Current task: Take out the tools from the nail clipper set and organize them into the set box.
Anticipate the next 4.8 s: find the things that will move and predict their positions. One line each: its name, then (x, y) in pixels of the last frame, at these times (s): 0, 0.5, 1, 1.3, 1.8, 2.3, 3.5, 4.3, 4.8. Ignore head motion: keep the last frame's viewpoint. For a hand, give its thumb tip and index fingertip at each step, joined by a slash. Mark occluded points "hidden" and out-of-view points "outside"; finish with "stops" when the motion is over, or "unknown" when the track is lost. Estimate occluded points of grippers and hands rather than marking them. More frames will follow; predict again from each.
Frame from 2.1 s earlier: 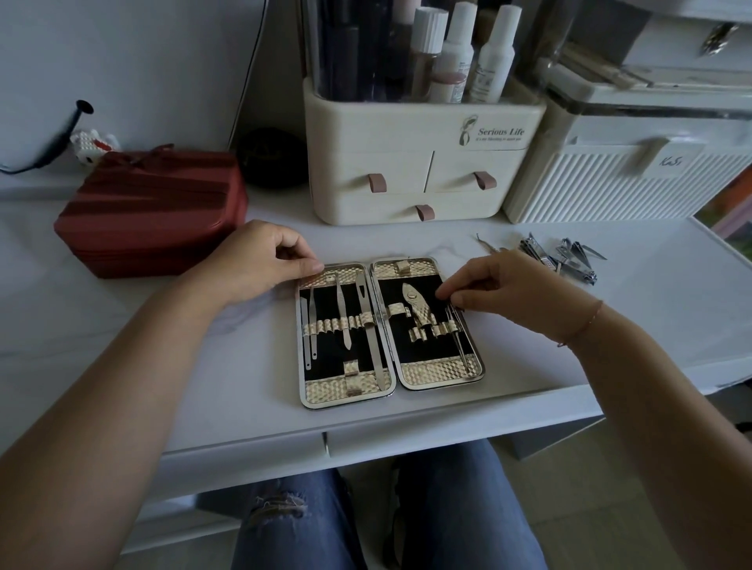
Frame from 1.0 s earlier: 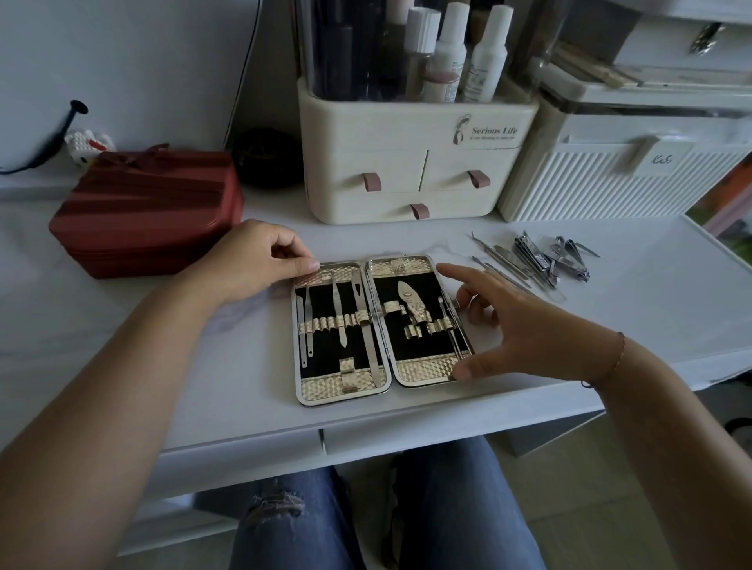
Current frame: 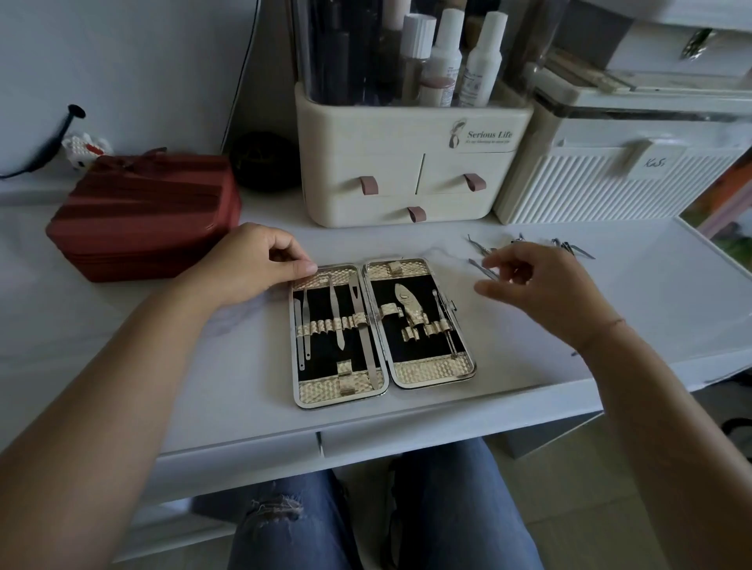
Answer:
double-ended steel cuticle pusher: (485, 271) (488, 276) (488, 279) (485, 282) (482, 282) (400, 271) (313, 332) stops
slender pointed steel pick: (481, 248) (481, 248) (481, 248) (481, 248) (481, 248) (481, 248) (481, 248) (493, 261) (494, 266)
right hand: (471, 284)/(480, 262) (481, 272)/(494, 277) (481, 271)/(487, 272) (480, 270)/(484, 278) (480, 271)/(485, 284) (400, 262)/(388, 240) (301, 283)/(311, 293) (493, 268)/(501, 264) (502, 265)/(517, 283)

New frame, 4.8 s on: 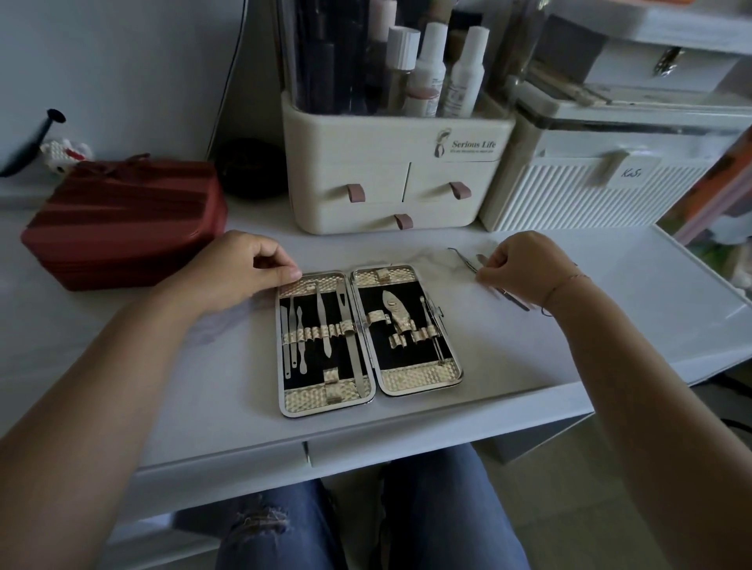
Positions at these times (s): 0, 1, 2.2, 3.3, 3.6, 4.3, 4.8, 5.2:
slender pointed steel pick: (479, 273) (468, 245) (307, 294) (306, 319) stops
thin steel rod tool: (470, 286) (470, 286) (470, 286) (470, 286) (476, 283) (488, 328) stops
flat-handled steel cuticle knife: (511, 299) (511, 299) (511, 299) (511, 299) (505, 313) (492, 342) (488, 355) (495, 322)
right hand: (488, 272)/(503, 289) (461, 258)/(452, 207) (302, 269)/(306, 254) (319, 279)/(301, 278) (454, 278)/(451, 259) (503, 390)/(497, 347) (509, 383)/(501, 358) (489, 320)/(485, 304)

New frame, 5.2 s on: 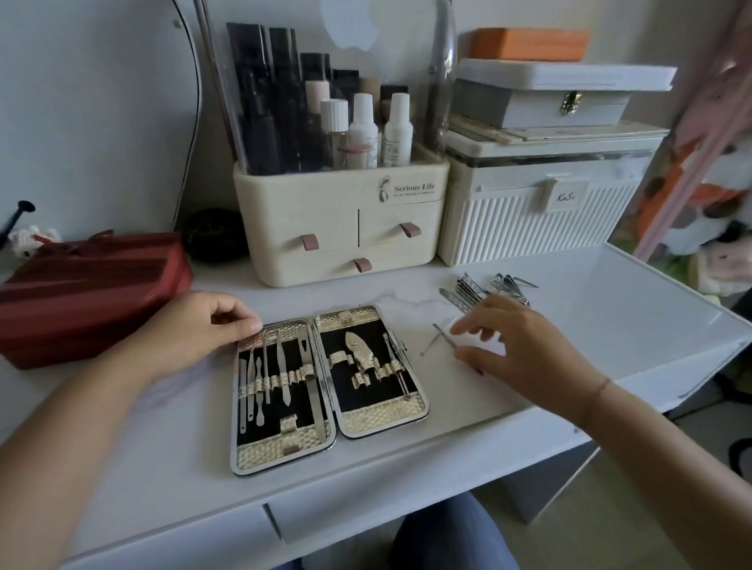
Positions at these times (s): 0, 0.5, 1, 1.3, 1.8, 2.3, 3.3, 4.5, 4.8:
thin steel rod tool: (437, 336) (435, 334) (406, 288) (338, 303) (386, 335) (390, 345) (403, 364) stops
flat-handled steel cuticle knife: (457, 348) (462, 353) (462, 353) (462, 353) (462, 353) (462, 353) (456, 350) (275, 340) (273, 350)
right hand: (452, 347)/(448, 333) (426, 333)/(430, 334) (401, 287)/(394, 274) (341, 293)/(334, 288) (376, 318)/(378, 312) (377, 321)/(380, 317) (450, 343)/(456, 350) (268, 318)/(267, 301) (264, 327)/(259, 309)

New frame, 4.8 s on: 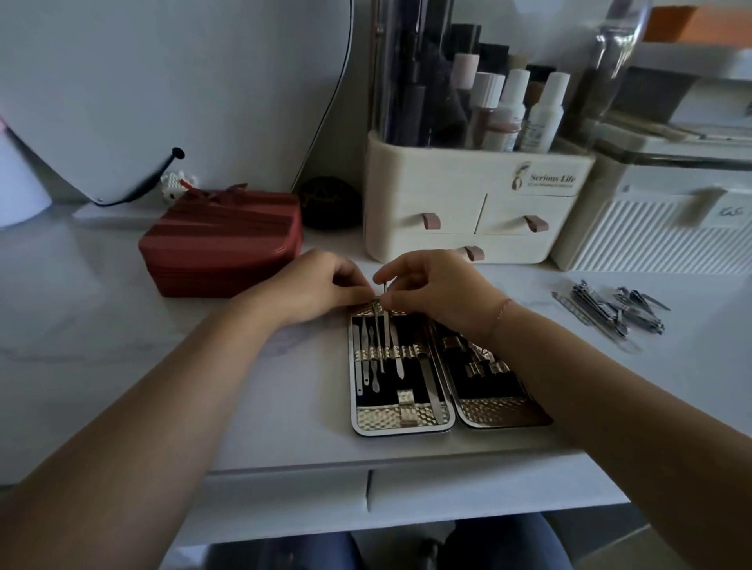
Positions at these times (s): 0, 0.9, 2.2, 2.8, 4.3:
flat-handled steel cuticle knife: (387, 322) (390, 356) stops
flat steel tweezers: (571, 308) hidden (558, 328) (414, 308) (407, 309)
right hand: (379, 298)/(375, 280) (510, 277)/(505, 265) (559, 331)/(567, 329) (430, 296)/(422, 296) (435, 307)/(425, 302)

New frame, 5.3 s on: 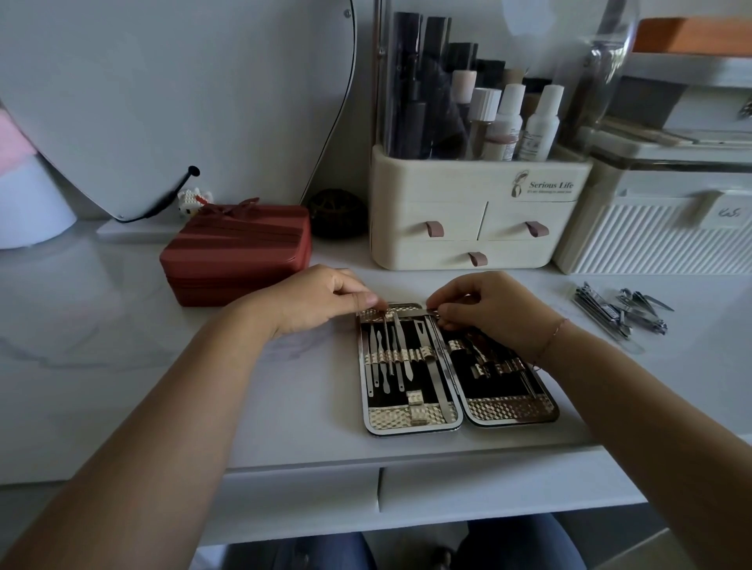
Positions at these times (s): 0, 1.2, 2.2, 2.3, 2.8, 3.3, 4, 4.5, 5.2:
left hand: (378, 299)/(388, 304) (377, 304)/(388, 304) (376, 306)/(388, 312) (376, 307)/(386, 316) (372, 316)/(386, 297) (368, 305)/(385, 298) stops
right hand: (441, 312)/(429, 308) (440, 308)/(431, 306) (440, 307)/(431, 307) (439, 307)/(431, 308) (437, 315)/(428, 306) (428, 310)/(420, 303) (422, 304)/(414, 307) (437, 302)/(426, 299) (436, 331)/(409, 314)

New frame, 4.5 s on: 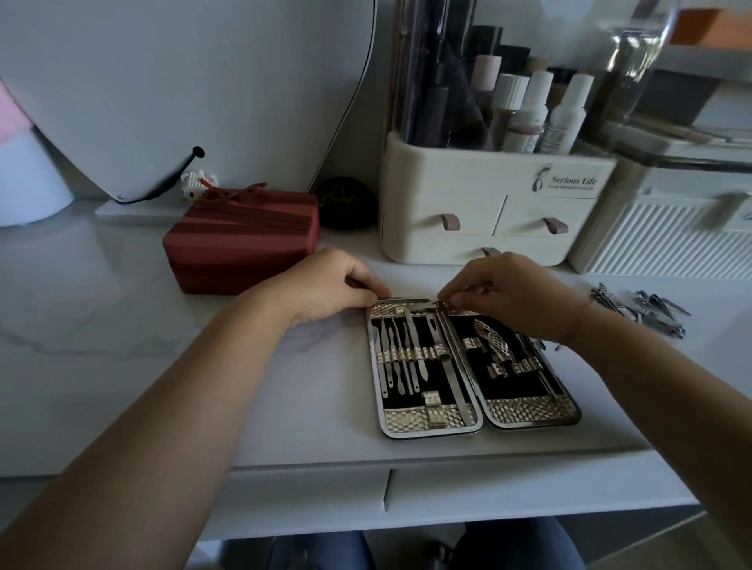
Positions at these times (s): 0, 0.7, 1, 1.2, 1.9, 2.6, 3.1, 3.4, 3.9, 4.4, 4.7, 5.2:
flat steel tweezers: (425, 306) (412, 312) (402, 311) stops
thin steel blackhead needle: (630, 336) (630, 336) (630, 336) (630, 336) (630, 336) (596, 328) (596, 340) (588, 321) (547, 322) (513, 327) (513, 328) (513, 333)
right hand: (452, 299)/(439, 295) (453, 328)/(422, 310) (449, 332)/(419, 306) (448, 334)/(418, 303) (611, 306)/(619, 302) (580, 323)/(590, 325) (579, 325)/(617, 332) (570, 312)/(580, 322) (538, 315)/(524, 310) (503, 314)/(503, 311) (501, 318)/(502, 319) (503, 323)/(502, 318)

